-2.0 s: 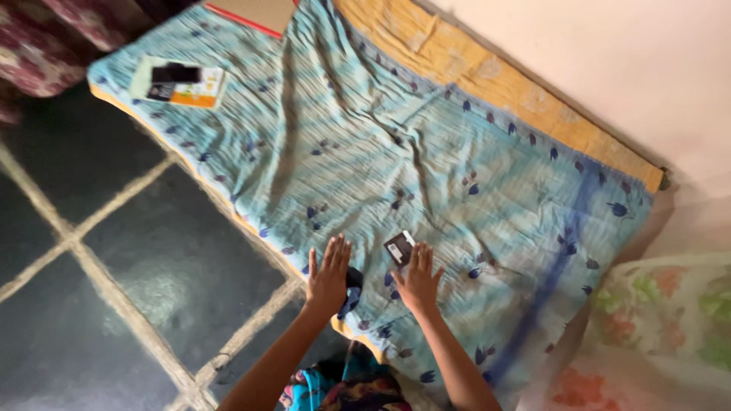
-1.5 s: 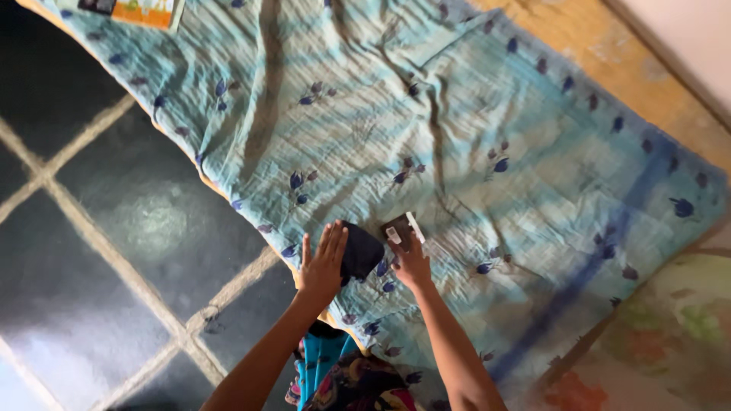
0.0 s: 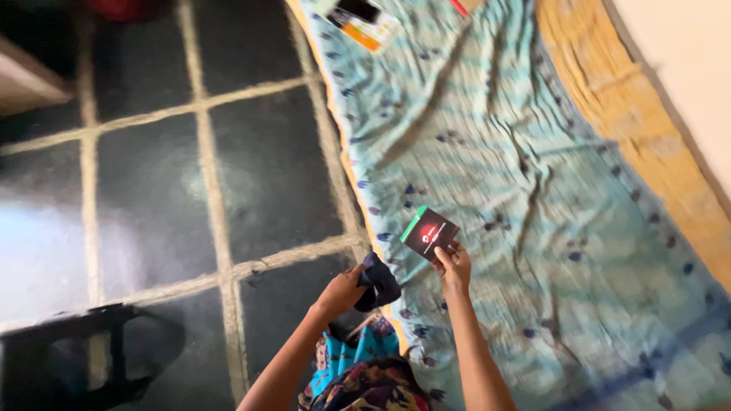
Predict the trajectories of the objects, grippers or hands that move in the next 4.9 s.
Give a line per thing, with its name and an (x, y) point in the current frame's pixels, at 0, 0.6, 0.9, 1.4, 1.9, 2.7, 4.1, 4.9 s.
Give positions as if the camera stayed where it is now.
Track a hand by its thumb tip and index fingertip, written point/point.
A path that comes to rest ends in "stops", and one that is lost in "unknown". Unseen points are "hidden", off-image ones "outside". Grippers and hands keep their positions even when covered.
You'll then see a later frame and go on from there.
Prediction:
dark navy cloth: (378, 283) (292, 259) (183, 280) outside outside outside outside outside
small black packet with green strip: (429, 234) (295, 236) (102, 366) outside outside outside outside outside
left hand: (360, 289)/(363, 265) (254, 306)/(245, 290) (181, 384)/(147, 349) outside outside outside outside outside
right hand: (439, 249)/(449, 240) (304, 261)/(296, 249) (149, 401)/(95, 349) outside outside outside outside outside

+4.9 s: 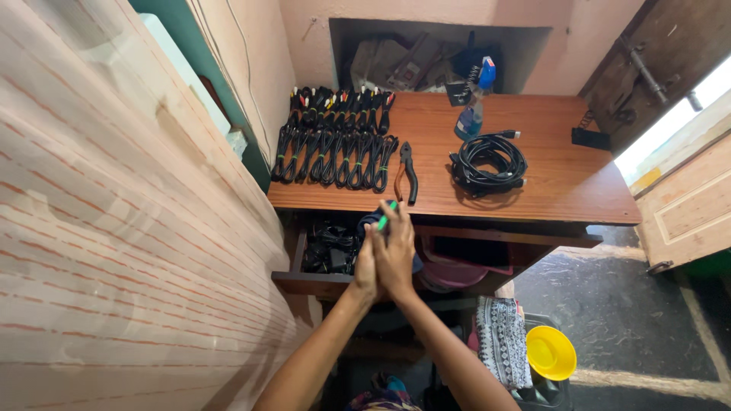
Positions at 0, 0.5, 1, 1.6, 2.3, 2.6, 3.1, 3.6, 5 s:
dark navy cloth: (368, 224) (394, 238) (414, 285) (397, 351) (416, 305) (411, 278) (410, 275) (407, 274) (415, 299)
small black packet with green strip: (387, 221) (426, 220) (462, 262) (454, 305) (460, 285) (456, 256) (447, 241) (451, 247) (459, 277)
left hand: (366, 230)/(395, 221) (405, 262)/(420, 247) (421, 313)/(431, 283) (383, 313)/(407, 285) (440, 264)/(448, 261) (445, 229)/(437, 230) (446, 227)/(438, 222) (439, 233)/(435, 228) (454, 260)/(448, 255)
right hand: (370, 227)/(385, 202) (453, 211)/(421, 195) (516, 255)/(476, 220) (474, 293)/(473, 272) (482, 256)/(469, 260) (468, 237)/(463, 226) (454, 224)/(457, 209) (467, 231)/(461, 221) (458, 256)/(457, 248)

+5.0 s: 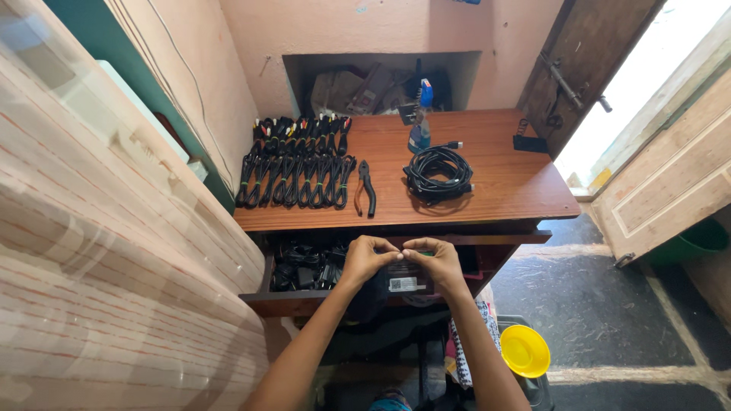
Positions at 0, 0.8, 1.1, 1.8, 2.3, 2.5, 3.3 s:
dark navy cloth: (369, 297) (361, 292) (364, 297) (388, 285) (381, 269) (379, 264) (392, 239)
small black packet with green strip: (408, 273) (410, 269) (410, 266) (447, 251) (441, 238) hidden hidden
left hand: (401, 256)/(396, 253) (389, 256)/(390, 250) (396, 263)/(397, 256) (409, 249)/(407, 243) (393, 225)/(391, 222) (391, 217)/(389, 214) (399, 197)/(398, 197)
right hand: (406, 253)/(405, 246) (423, 252)/(412, 242) (432, 264)/(433, 259) (459, 266)/(462, 258) (439, 236)/(442, 228) (437, 227)/(447, 228) (434, 228)/(443, 226)

